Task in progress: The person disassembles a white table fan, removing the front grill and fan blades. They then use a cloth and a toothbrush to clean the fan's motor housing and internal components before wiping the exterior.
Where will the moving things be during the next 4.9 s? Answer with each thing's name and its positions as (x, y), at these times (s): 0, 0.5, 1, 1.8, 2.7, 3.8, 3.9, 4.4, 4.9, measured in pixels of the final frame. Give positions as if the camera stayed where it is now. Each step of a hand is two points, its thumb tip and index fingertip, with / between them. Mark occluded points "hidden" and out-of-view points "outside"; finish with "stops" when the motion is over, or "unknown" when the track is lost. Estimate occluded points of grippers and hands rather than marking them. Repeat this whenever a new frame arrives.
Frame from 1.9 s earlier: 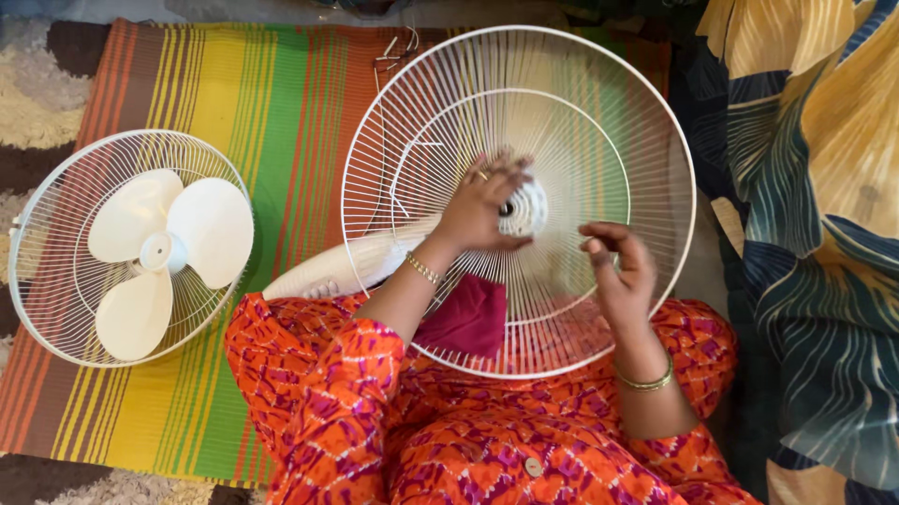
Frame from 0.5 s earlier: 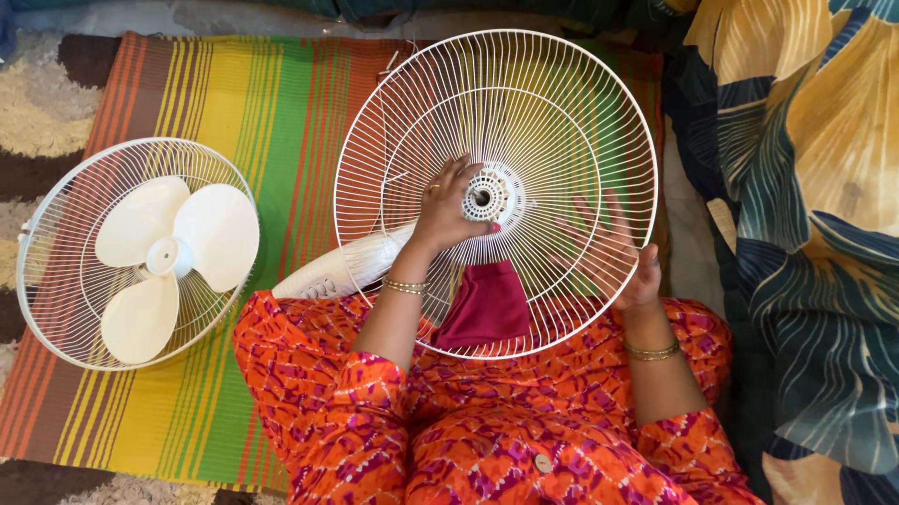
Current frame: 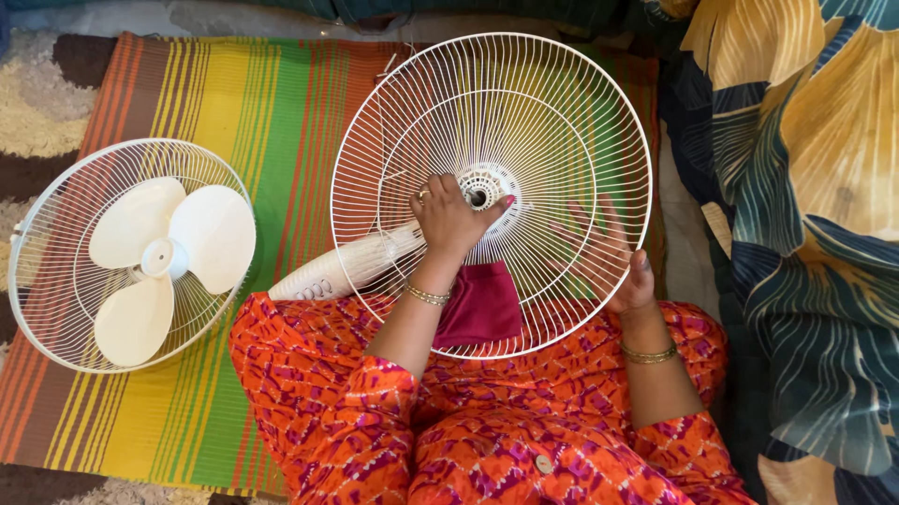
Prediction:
left hand: (510, 202)/(449, 184) (490, 216)/(449, 193) (471, 200)/(443, 172) (502, 215)/(449, 174) (505, 221)/(453, 178) (502, 215)/(451, 176) (502, 215)/(451, 176) (500, 216)/(449, 178) (502, 225)/(456, 184)

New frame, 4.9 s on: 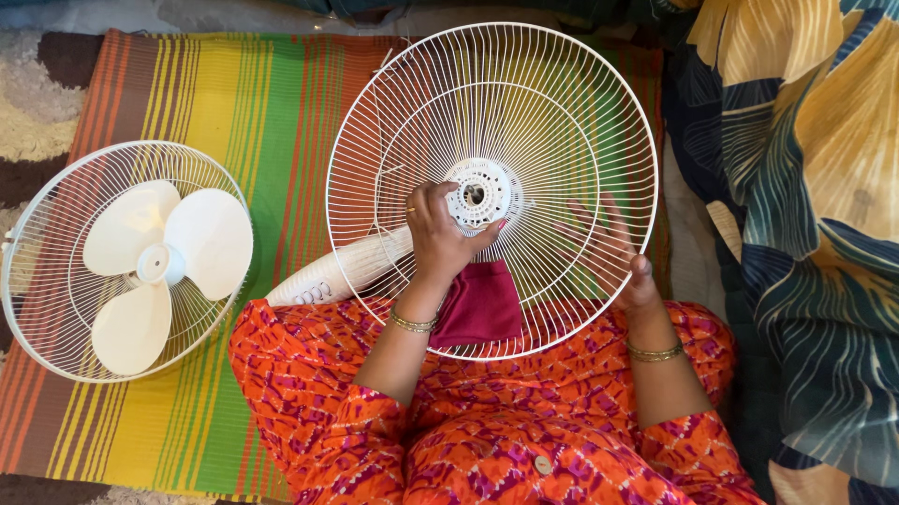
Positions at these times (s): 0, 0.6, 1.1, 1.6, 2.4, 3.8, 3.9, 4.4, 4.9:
white wire rear fan grill: (492, 192) (511, 173) (509, 180) (502, 177) (525, 179) (536, 117) (526, 111) (271, 72) (154, 250)
round white plastic lock nut: (473, 196) (485, 181) (468, 164) (238, 219) (232, 252) stops
maroon cloth: (478, 306) (478, 306) (478, 306) (478, 306) (478, 306) (357, 225) (357, 228) (274, 243) (232, 287)
white fan body with motor housing: (382, 255) (382, 255) (382, 255) (382, 255) (382, 255) (382, 255) (382, 255) (382, 255) (408, 244)
left hand: (500, 226)/(452, 185) (469, 208)/(453, 185) (440, 179)/(433, 164) (249, 228)/(254, 230) (318, 209)/(302, 203) (371, 214)/(370, 200) (374, 214)/(379, 204) (303, 222)/(305, 224) (242, 262)/(254, 258)
right hand: (641, 262)/(606, 205) (650, 251)/(611, 187) (646, 253)/(610, 193) (655, 241)/(613, 190) (653, 223)/(636, 187) (701, 236)/(668, 176) (698, 218)/(665, 155) (507, 151)/(514, 122) (503, 164)/(505, 168)

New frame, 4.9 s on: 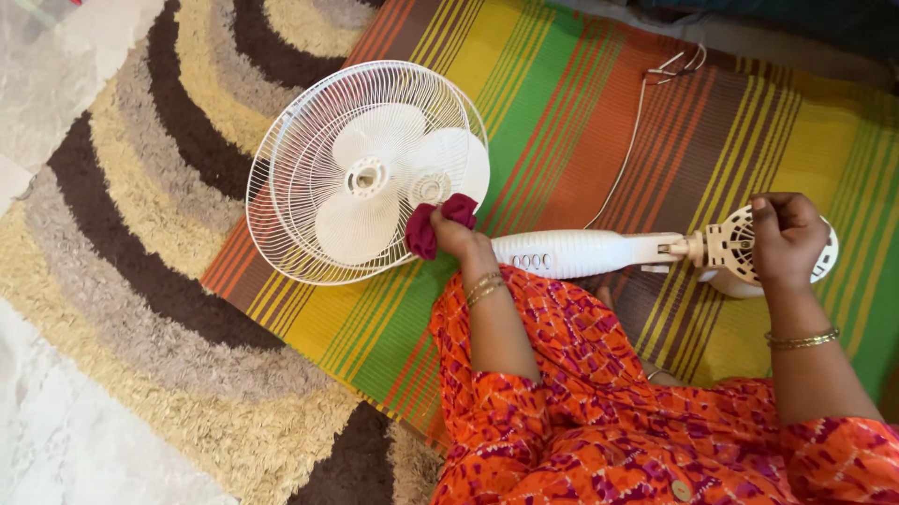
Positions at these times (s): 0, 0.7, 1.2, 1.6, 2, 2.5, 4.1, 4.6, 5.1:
maroon cloth: (435, 224) (447, 206) (479, 182) (638, 240) (652, 290) (637, 297) (731, 246) (730, 240) (683, 249)
white fan body with motor housing: (649, 250) (654, 247) (667, 247) (672, 263) (697, 280) (707, 293) (666, 188) (664, 190) (658, 189)
left hand: (435, 205)/(447, 205) (438, 190)/(444, 188) (472, 169)/(484, 166) (627, 245)/(619, 202) (639, 280)/(615, 228) (611, 266)/(568, 230) (694, 268)/(710, 204) (717, 258)/(701, 205) (671, 250)/(658, 231)
right hand: (757, 202)/(757, 207) (754, 210)/(753, 215) (749, 220)/(748, 220) (762, 210)/(760, 207) (849, 211)/(839, 204) outside/(892, 222) (841, 198)/outside unknown

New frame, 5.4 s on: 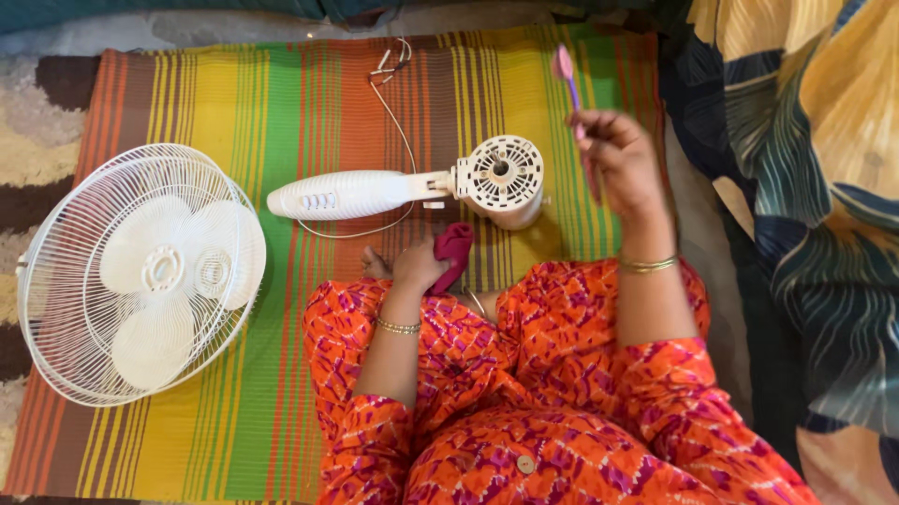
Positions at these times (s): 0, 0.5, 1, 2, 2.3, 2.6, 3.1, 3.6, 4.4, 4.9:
maroon cloth: (451, 255) (473, 260) (476, 264) (569, 369) (576, 369) outside (739, 387) (677, 308) (499, 251) (512, 251)
pink and purple toothbrush: (579, 123) (563, 160) (581, 151) (599, 152) (717, 98) (784, 129) (897, 181) outside (644, 55) (597, 124)
left hand: (454, 260)/(434, 231) (464, 256)/(458, 245) (469, 258)/(457, 248) (544, 360)/(545, 341) (539, 314)/(544, 297) (774, 323)/(877, 332) (647, 248)/(660, 229) (603, 217)/(626, 200) (493, 242)/(481, 226) (513, 239)/(500, 234)
right hand: (583, 143)/(580, 123) (568, 154)/(569, 132) (567, 152)/(570, 135) (584, 143)/(577, 128) (699, 72)/(694, 42) unknown

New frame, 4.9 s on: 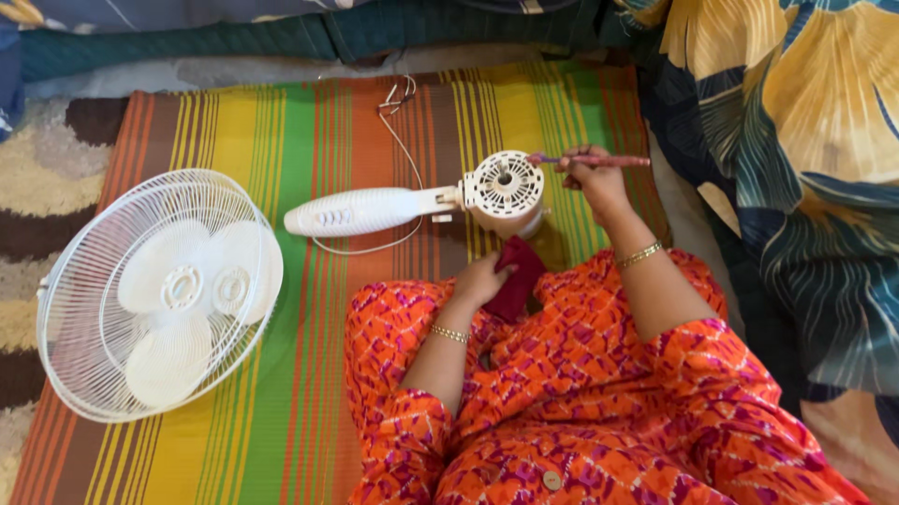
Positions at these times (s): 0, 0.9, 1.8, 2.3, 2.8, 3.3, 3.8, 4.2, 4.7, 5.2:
maroon cloth: (515, 276) (483, 192) stops
pink and purple toothbrush: (590, 160) (581, 154) (564, 161) (552, 160) (571, 155) (582, 153) (582, 157) (576, 160) (573, 166) (579, 168)
left hand: (516, 265)/(503, 261) (518, 213)/(492, 185) (515, 213)/(493, 187) (517, 212)/(493, 185) (516, 213)/(494, 185) (517, 212)/(495, 185) (518, 213)/(495, 185) (516, 213)/(494, 187) (532, 233)/(494, 183) (532, 232)/(494, 183)
right hand: (565, 159)/(569, 154) (558, 159)/(563, 160) (546, 162)/(552, 162) (534, 164)/(537, 163) (550, 158)/(551, 158) (560, 159)/(559, 156) (563, 161)/(563, 163) (559, 167)/(561, 169) (554, 185)/(550, 182) (557, 188)/(556, 185)

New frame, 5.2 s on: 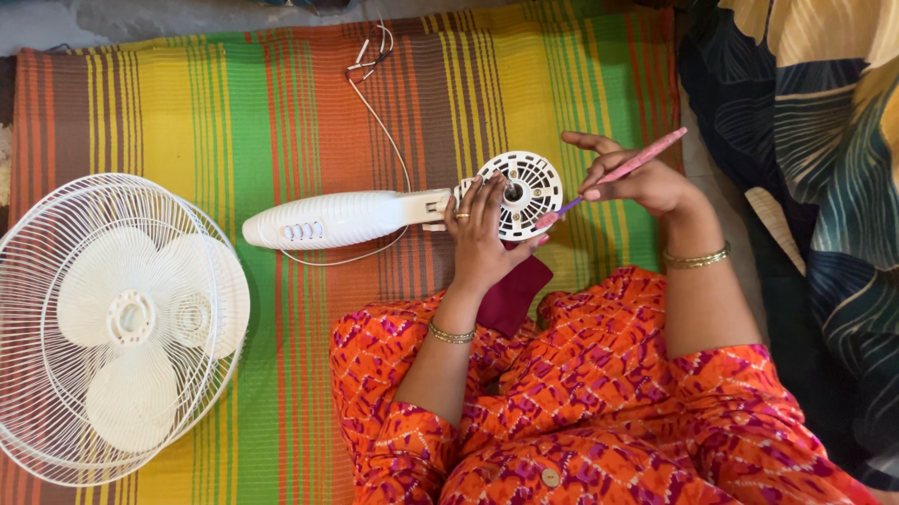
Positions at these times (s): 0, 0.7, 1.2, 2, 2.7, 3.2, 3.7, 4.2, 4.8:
pink and purple toothbrush: (612, 175) (603, 166) (604, 170) (599, 174) (600, 174) (573, 186) (563, 211) (550, 203) (557, 197)
left hand: (547, 243)/(501, 182) (547, 241)/(500, 181) (540, 234)/(498, 178) (536, 235)/(498, 181) (537, 235)/(500, 181) (510, 240)/(440, 164) (509, 229)/(458, 171) stops
right hand: (583, 200)/(581, 194) (578, 189)/(575, 181) (575, 193)/(573, 183) (581, 195)/(577, 189) (571, 193)/(571, 188) (541, 204)/(539, 193) (526, 209)/(534, 204) (519, 203)/(529, 201) (525, 195)/(537, 199)

